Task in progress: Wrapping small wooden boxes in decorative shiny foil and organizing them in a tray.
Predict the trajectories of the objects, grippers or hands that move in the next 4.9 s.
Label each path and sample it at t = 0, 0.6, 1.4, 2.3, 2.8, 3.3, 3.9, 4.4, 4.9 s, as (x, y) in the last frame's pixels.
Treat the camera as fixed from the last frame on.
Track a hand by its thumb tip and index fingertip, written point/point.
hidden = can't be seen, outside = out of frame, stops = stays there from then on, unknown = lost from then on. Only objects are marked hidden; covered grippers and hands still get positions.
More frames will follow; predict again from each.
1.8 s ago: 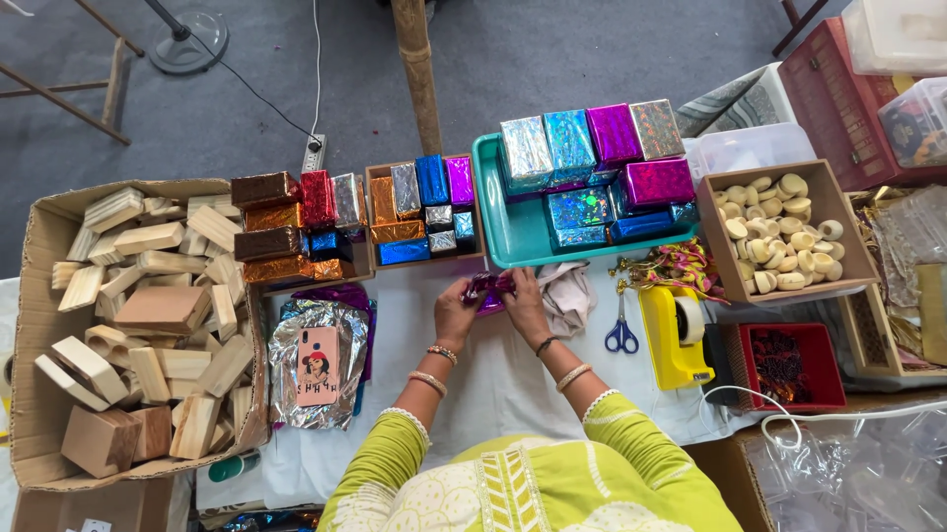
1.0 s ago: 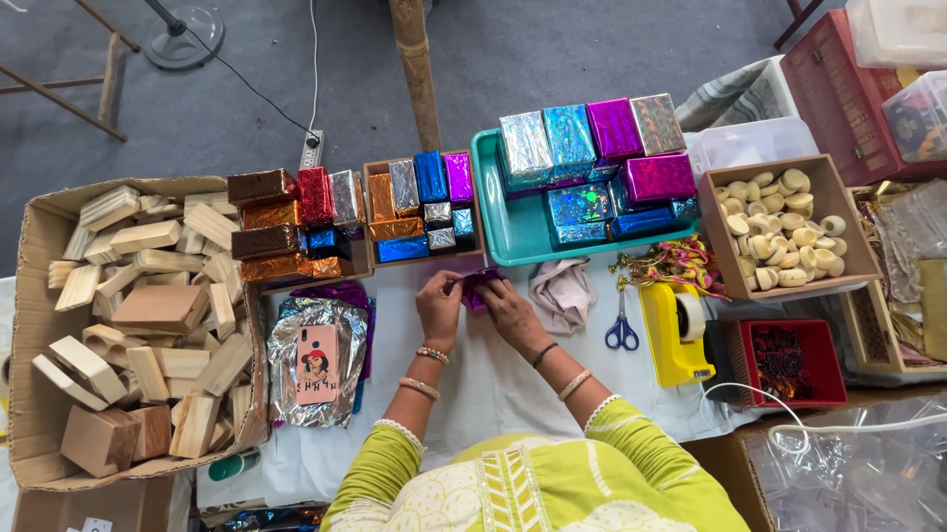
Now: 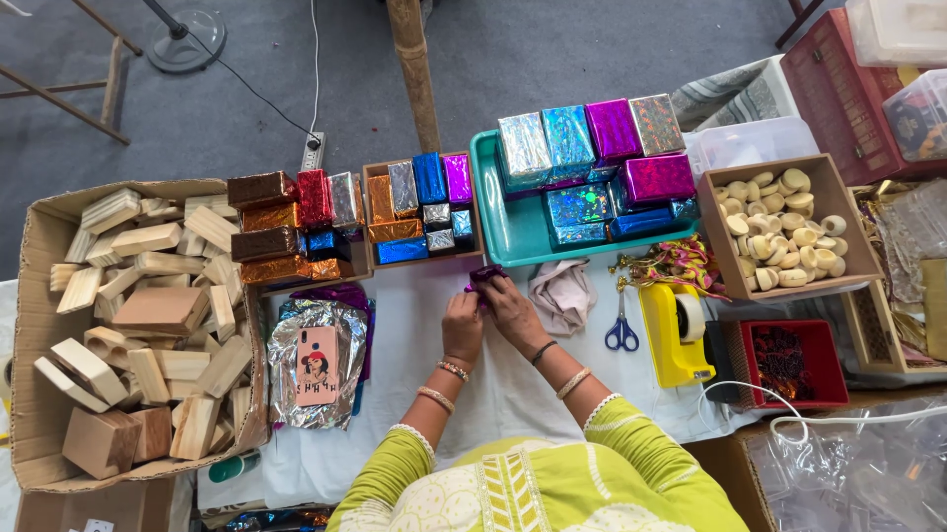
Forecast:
left hand: (480, 305)/(479, 296) (483, 310)/(488, 296) (484, 308)/(492, 294) (473, 305)/(474, 293) (473, 281)/(486, 273) (489, 286)/(481, 273) (470, 278)/(459, 271) (475, 301)/(465, 286) (473, 297)/(470, 286)
right hand: (488, 302)/(477, 282) (508, 284)/(506, 271) (504, 286)/(505, 274) (494, 301)/(486, 288) (496, 308)/(485, 295) (495, 311)/(487, 303) (493, 313)/(482, 300) (490, 287)/(488, 274) (484, 289)/(482, 281)

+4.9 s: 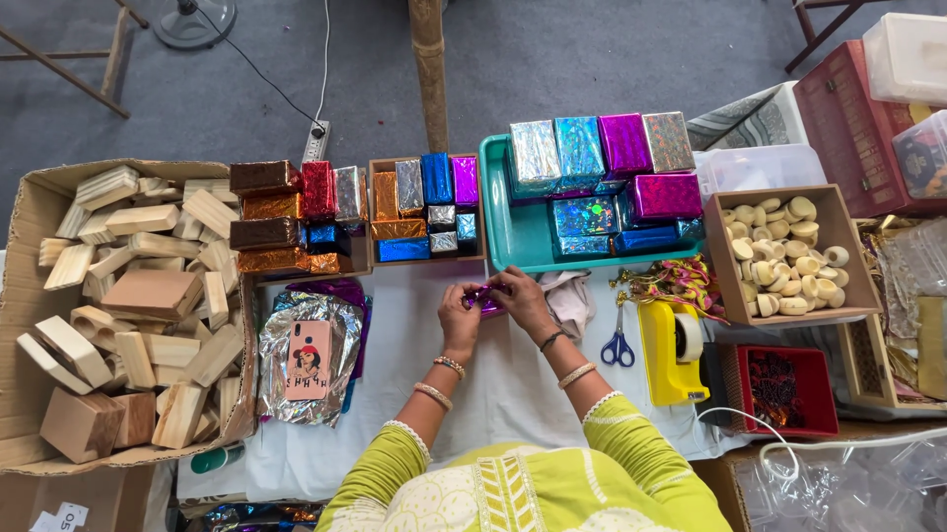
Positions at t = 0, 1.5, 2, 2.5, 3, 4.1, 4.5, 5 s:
left hand: (479, 299)/(477, 288) (486, 302)/(487, 296) (489, 301)/(481, 287) (485, 307)/(489, 300) (480, 325)/(486, 302) (485, 334)/(495, 298) stops
right hand: (491, 292)/(490, 283) (497, 298)/(499, 293) (498, 296)/(497, 278) (502, 311)/(496, 296) (515, 318)/(498, 296) (526, 330)/(530, 319) (670, 380)/(682, 372) (702, 371)/(707, 373)

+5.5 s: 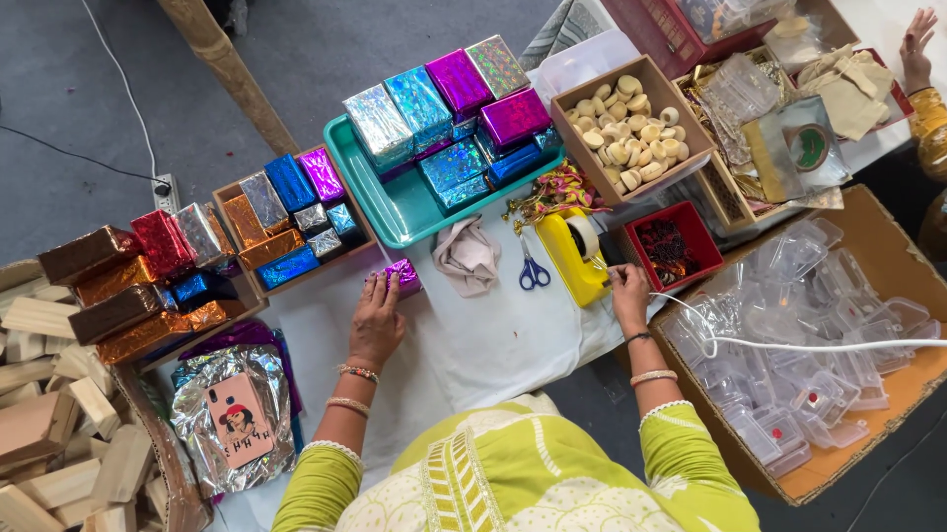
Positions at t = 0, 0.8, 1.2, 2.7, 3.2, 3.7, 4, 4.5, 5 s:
right hand: (609, 270)/(613, 271) (615, 276)/(619, 274) (616, 280)/(619, 280) (619, 290)/(623, 289) stops

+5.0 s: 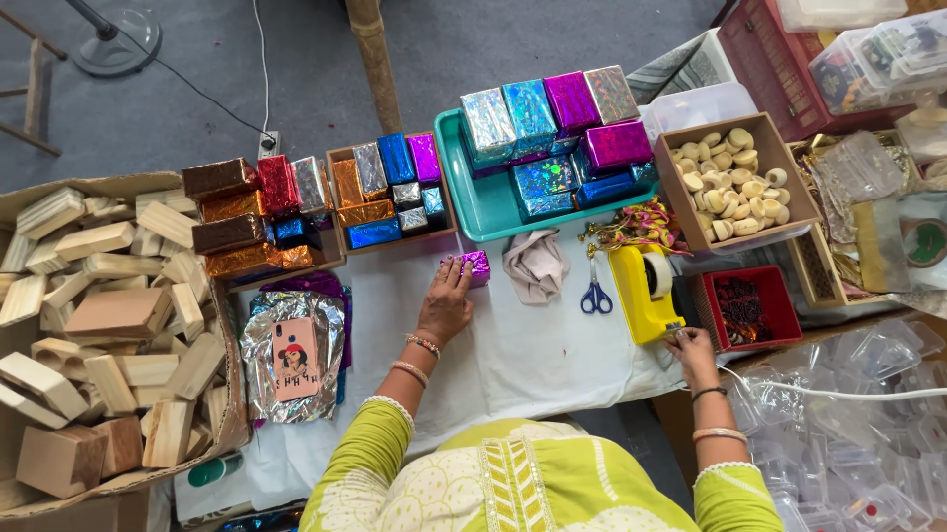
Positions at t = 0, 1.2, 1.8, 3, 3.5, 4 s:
purple foil-wrapped box: (468, 269) (465, 266) (461, 266) (459, 264) (462, 278) (469, 317)
left hand: (463, 298)/(467, 262) (462, 296)/(464, 260) (460, 296)/(459, 265) (457, 295)/(457, 261) (462, 287)/(448, 268) (460, 318)/(446, 306)
right hand: (679, 328)/(680, 326) (642, 350)/(646, 350) (498, 276)/(503, 274) (469, 260)/(481, 250) (484, 270)/(486, 269) (494, 325)/(489, 315)

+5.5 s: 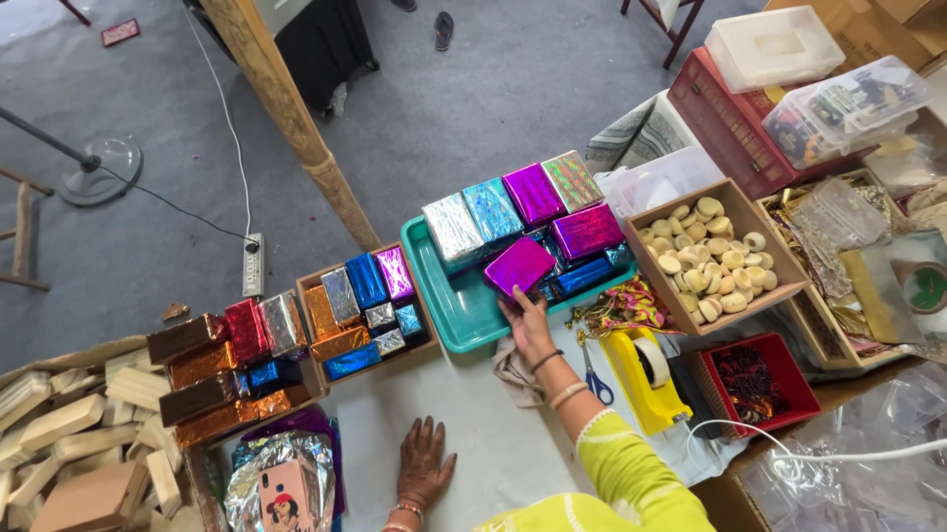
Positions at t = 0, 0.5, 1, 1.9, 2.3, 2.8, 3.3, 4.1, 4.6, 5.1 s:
pale pink cloth: (516, 371) (516, 371) (516, 371) (551, 442) (546, 444) (551, 448) (556, 452) (554, 424) (455, 472) (468, 476)
brown wooden box with lid: outside outside outside outside outside outside outside outside (450, 525) (472, 517)
left hand: (454, 454)/(441, 423) (454, 455)/(442, 424) (454, 458)/(442, 426) (411, 509)/(405, 496) outside outside outside outside (457, 469)/(430, 440) (475, 458)/(457, 433)
right hand: (516, 289)/(528, 283) (513, 269)/(528, 276) (526, 276)/(530, 269) (552, 454)/(552, 429) (550, 456)/(549, 430) (555, 460)/(554, 433) (561, 463)/(562, 436) (555, 422)/(558, 410) (447, 470)/(438, 439) (468, 460)/(459, 437)

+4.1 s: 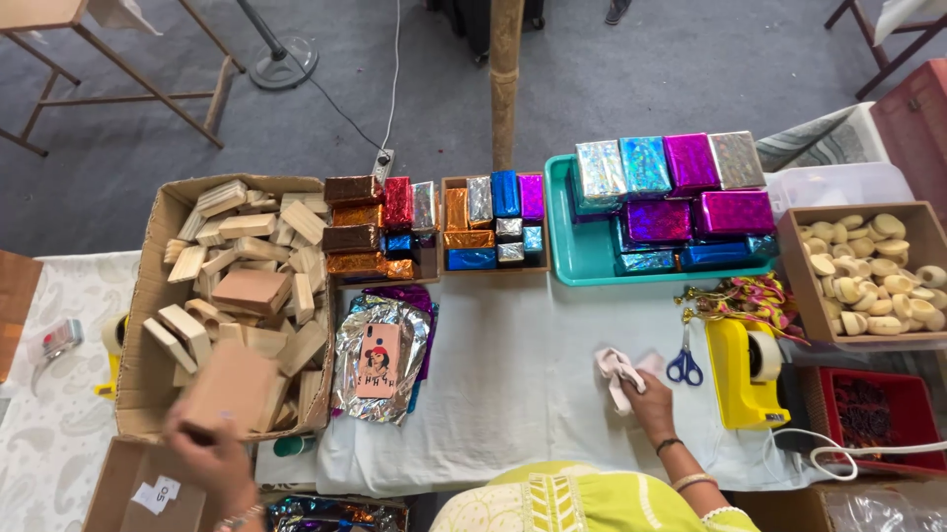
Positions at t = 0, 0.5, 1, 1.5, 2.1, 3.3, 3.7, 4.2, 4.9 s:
pale pink cloth: (624, 375) (542, 354) (557, 356) (594, 337) (550, 376) (587, 390) (587, 390) (590, 366) (568, 328)
brown wooden box with lid: (228, 389) (530, 382) (548, 384) (554, 341) (537, 324) (558, 318) (566, 353) (530, 354) (540, 350)
left hand: (225, 414)/(190, 409) (527, 377)/(510, 345) (546, 374)/(535, 347) (525, 351)/(511, 335) (522, 333)/(534, 319) (570, 356)/(519, 298) (542, 356)/(526, 293) (505, 319)/(513, 321) (525, 319)/(520, 320)
right hand: (621, 381)/(626, 372) (523, 368)/(523, 340) (547, 364)/(545, 341) (590, 331)/(588, 312) (554, 387)/(548, 369) (563, 340)/(584, 305) (589, 337)/(556, 334) (549, 371)/(548, 337) (534, 354)/(534, 335)

